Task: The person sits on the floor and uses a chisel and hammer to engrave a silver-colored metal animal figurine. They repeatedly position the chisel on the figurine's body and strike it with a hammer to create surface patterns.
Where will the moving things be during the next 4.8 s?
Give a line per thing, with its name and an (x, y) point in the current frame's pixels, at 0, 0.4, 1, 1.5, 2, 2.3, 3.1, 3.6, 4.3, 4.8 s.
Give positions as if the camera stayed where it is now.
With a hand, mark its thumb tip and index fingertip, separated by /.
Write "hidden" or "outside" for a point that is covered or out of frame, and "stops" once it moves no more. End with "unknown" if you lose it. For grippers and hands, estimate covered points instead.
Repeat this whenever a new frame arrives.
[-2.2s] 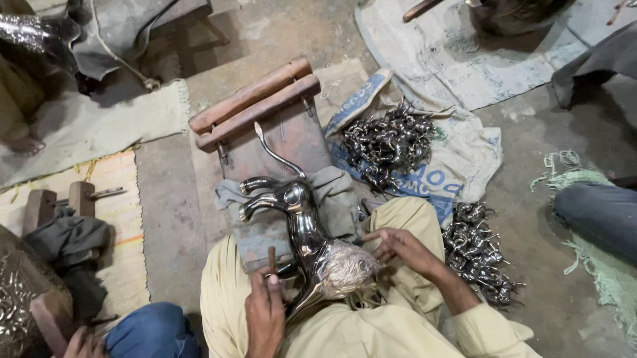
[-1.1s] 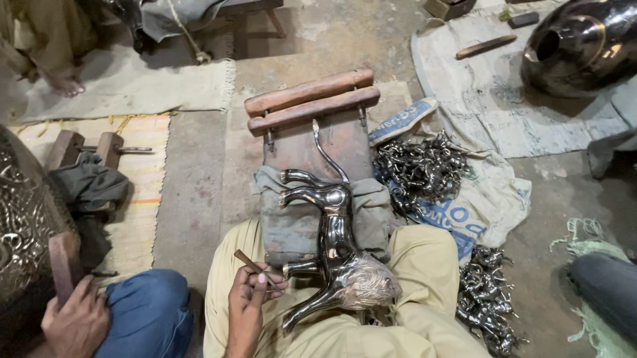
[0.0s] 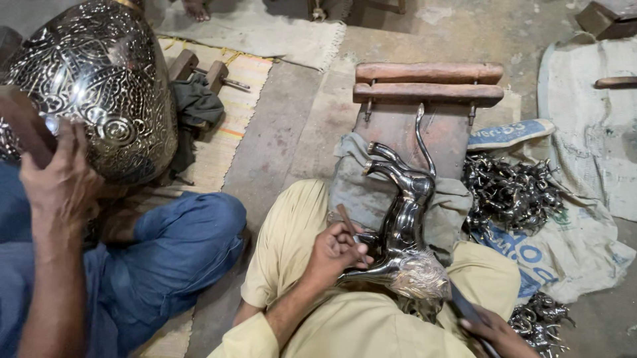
silver metal lion figurine: (404, 229) (406, 225) (401, 232) (401, 253) (400, 241) (400, 244) (411, 248) stops
small metal chisel: (349, 225) (356, 232) (368, 239) (446, 193) (414, 158) (432, 170) (456, 218) (453, 221) stops
dark wooden hammer stick: (470, 316) (540, 329) (498, 288) (494, 300) (478, 282) (479, 288) (494, 258) (491, 259) (491, 260) (498, 259)
left hand: (363, 246)/(360, 231) (370, 253)/(367, 238) (375, 264)/(377, 245) (436, 217)/(444, 203) (420, 176)/(419, 161) (431, 196)/(435, 181) (434, 232)/(452, 216) (427, 232)/(442, 219) stops
right hand: (460, 324)/(451, 311) (489, 327)/(489, 318) (463, 307)/(471, 302) (470, 312)/(469, 301) (444, 313)/(461, 295) (460, 301)/(460, 294) (485, 277)/(501, 257) (490, 281)/(503, 258) (483, 279)/(500, 262) (485, 277)/(502, 262)

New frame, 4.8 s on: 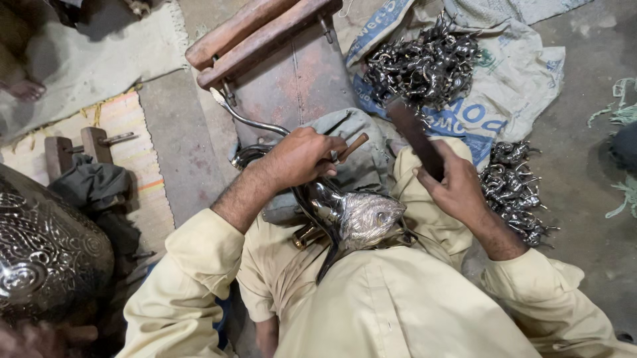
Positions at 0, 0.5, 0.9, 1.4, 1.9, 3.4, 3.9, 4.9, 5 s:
small metal chisel: (349, 149) (350, 150) (348, 152) (337, 150) (327, 157) (306, 173) (289, 181) (293, 184) (301, 186)
dark wooden hammer stick: (422, 147) (410, 153) (408, 155) (406, 150) (407, 151) (418, 150) (369, 144) (301, 118) (353, 105)
left hand: (336, 175)/(339, 153) (335, 174)/(343, 153) (331, 174)/(336, 160) (328, 173)/(335, 152) (323, 178)/(321, 162) (311, 176)/(310, 168) (310, 189)/(296, 182) (314, 190)/(300, 189) (318, 191)/(303, 187)
right hand: (419, 173)/(428, 147) (421, 175)/(422, 147) (425, 175)/(424, 151) (425, 173)/(423, 142) (408, 177)/(414, 145) (429, 165)/(407, 132) (377, 158)/(362, 131) (312, 129)/(285, 108) (332, 116)/(312, 110)

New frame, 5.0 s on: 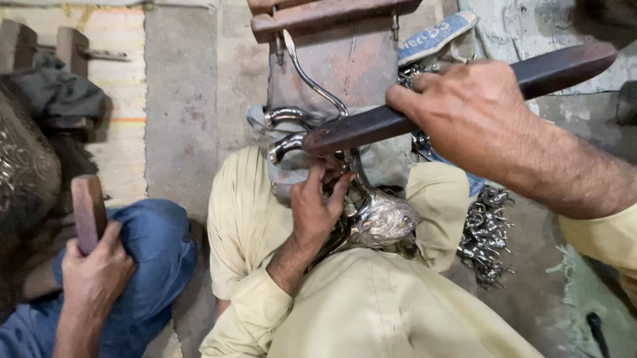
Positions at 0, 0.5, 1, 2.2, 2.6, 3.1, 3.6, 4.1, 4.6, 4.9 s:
silver metal lion figurine: (358, 191) (358, 191) (358, 191) (358, 191) (358, 191) (358, 191) (358, 191) (358, 191) (358, 191) (347, 178)
small metal chisel: (330, 165) (278, 161) (357, 180) (358, 185) (360, 184) (354, 177) (350, 174) (351, 174) (279, 189) (309, 216)
dark wooden hammer stick: (453, 99) (426, 124) (438, 186) (454, 151) (454, 147) (445, 133) (428, 115) (418, 99) (449, 182) (431, 203)
left hand: (346, 175)/(332, 167) (303, 171)/(291, 155) (355, 197)/(352, 177) (355, 193)/(357, 175) (354, 196)/(358, 180) (351, 192)/(352, 176) (349, 190)/(351, 175) (350, 194)/(352, 178) (301, 200)/(295, 188) (318, 225)/(315, 212)
right hand: (425, 103)/(407, 91) (440, 150)/(442, 125) (434, 216)/(431, 193) (451, 160)/(431, 130) (460, 163)/(437, 129) (444, 141)/(420, 114) (437, 131)/(418, 97) (430, 124)/(430, 92) (436, 204)/(431, 186) (411, 230)/(413, 211)

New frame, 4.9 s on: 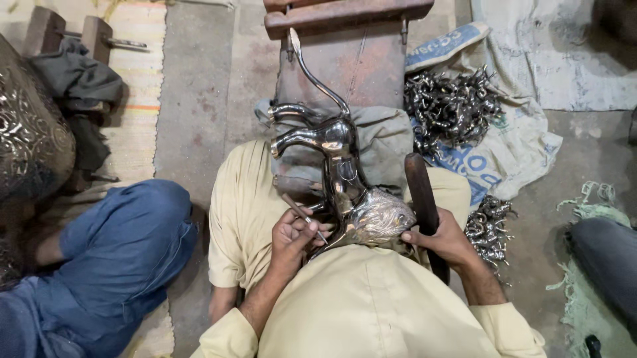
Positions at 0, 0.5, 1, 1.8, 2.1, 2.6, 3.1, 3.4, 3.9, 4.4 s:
silver metal lion figurine: (344, 179) (365, 178) (391, 170) (373, 165) stops
small metal chisel: (304, 217) (277, 202) (256, 150) (283, 147) (318, 150) (322, 167) (360, 149) (356, 152) (319, 150) (334, 151)
dark wooden hammer stick: (426, 214) (420, 213) (401, 210) (417, 215) (430, 196) (411, 134) (454, 129) (459, 135) (442, 123) (453, 102)
left hand: (313, 225)/(311, 213) (293, 207)/(285, 193) (276, 156)/(266, 145) (304, 167)/(296, 150) (337, 164)/(327, 152) (338, 164)/(324, 153) (351, 167)/(353, 148) (349, 166)/(352, 145) (338, 162)/(327, 154) (344, 164)/(336, 149)
right hand: (404, 238)/(408, 221) (399, 227)/(403, 224) (385, 239)/(385, 226) (403, 220)/(400, 215) (424, 207)/(416, 185) (407, 133)/(394, 110) (460, 143)/(449, 113) (457, 141)/(449, 110) (438, 135)/(426, 102) (445, 113)/(430, 88)

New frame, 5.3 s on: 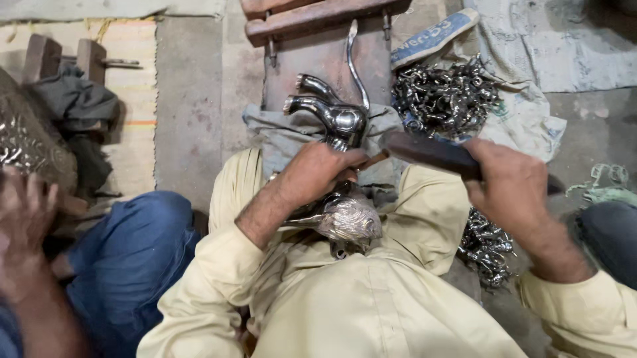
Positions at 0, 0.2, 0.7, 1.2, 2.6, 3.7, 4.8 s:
small metal chisel: (371, 161) (377, 164) (361, 158) (340, 154) (316, 150) (342, 140) (335, 151)
dark wooden hammer stick: (463, 162) (458, 170) (454, 154) (447, 116) (431, 72) (441, 145) (434, 118)
left hand: (355, 178)/(362, 161) (358, 182)/(365, 164) (350, 177)/(355, 155) (340, 169)/(335, 146) (331, 162)/(318, 157) (353, 158)/(349, 135) (346, 163)/(343, 140)
right hand: (467, 171)/(468, 145) (460, 185)/(467, 161) (460, 165)/(466, 144) (445, 123)/(436, 100) (410, 86)/(388, 76) (435, 178)/(444, 157) (450, 139)/(446, 113)

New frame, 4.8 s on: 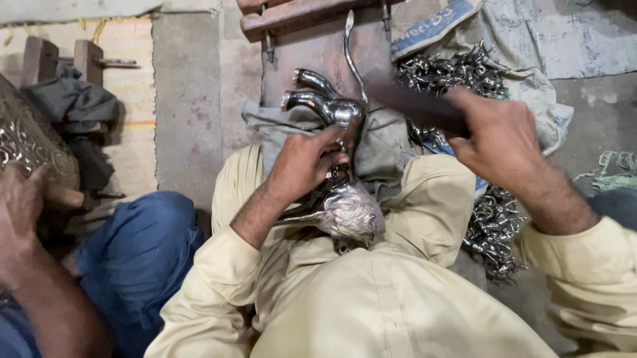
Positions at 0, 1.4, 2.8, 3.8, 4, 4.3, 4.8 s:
small metal chisel: (336, 146) (362, 151) (294, 142) (332, 134) (323, 140) (335, 143) (352, 134)
dark wooden hammer stick: (438, 111) (456, 141) (420, 110) (438, 144) (433, 118) (439, 89) (468, 105)
left hand: (347, 158)/(344, 134) (348, 169)/(356, 149) (314, 149)/(304, 140) (346, 151)/(335, 137) (339, 153)/(327, 145) (342, 157)/(333, 142) (355, 153)/(344, 133)
right hand: (454, 133)/(449, 106) (464, 152)/(464, 125) (421, 130)/(413, 104) (437, 171)/(447, 146) (435, 126)/(437, 103) (437, 94)/(422, 78) (464, 117)/(455, 92)

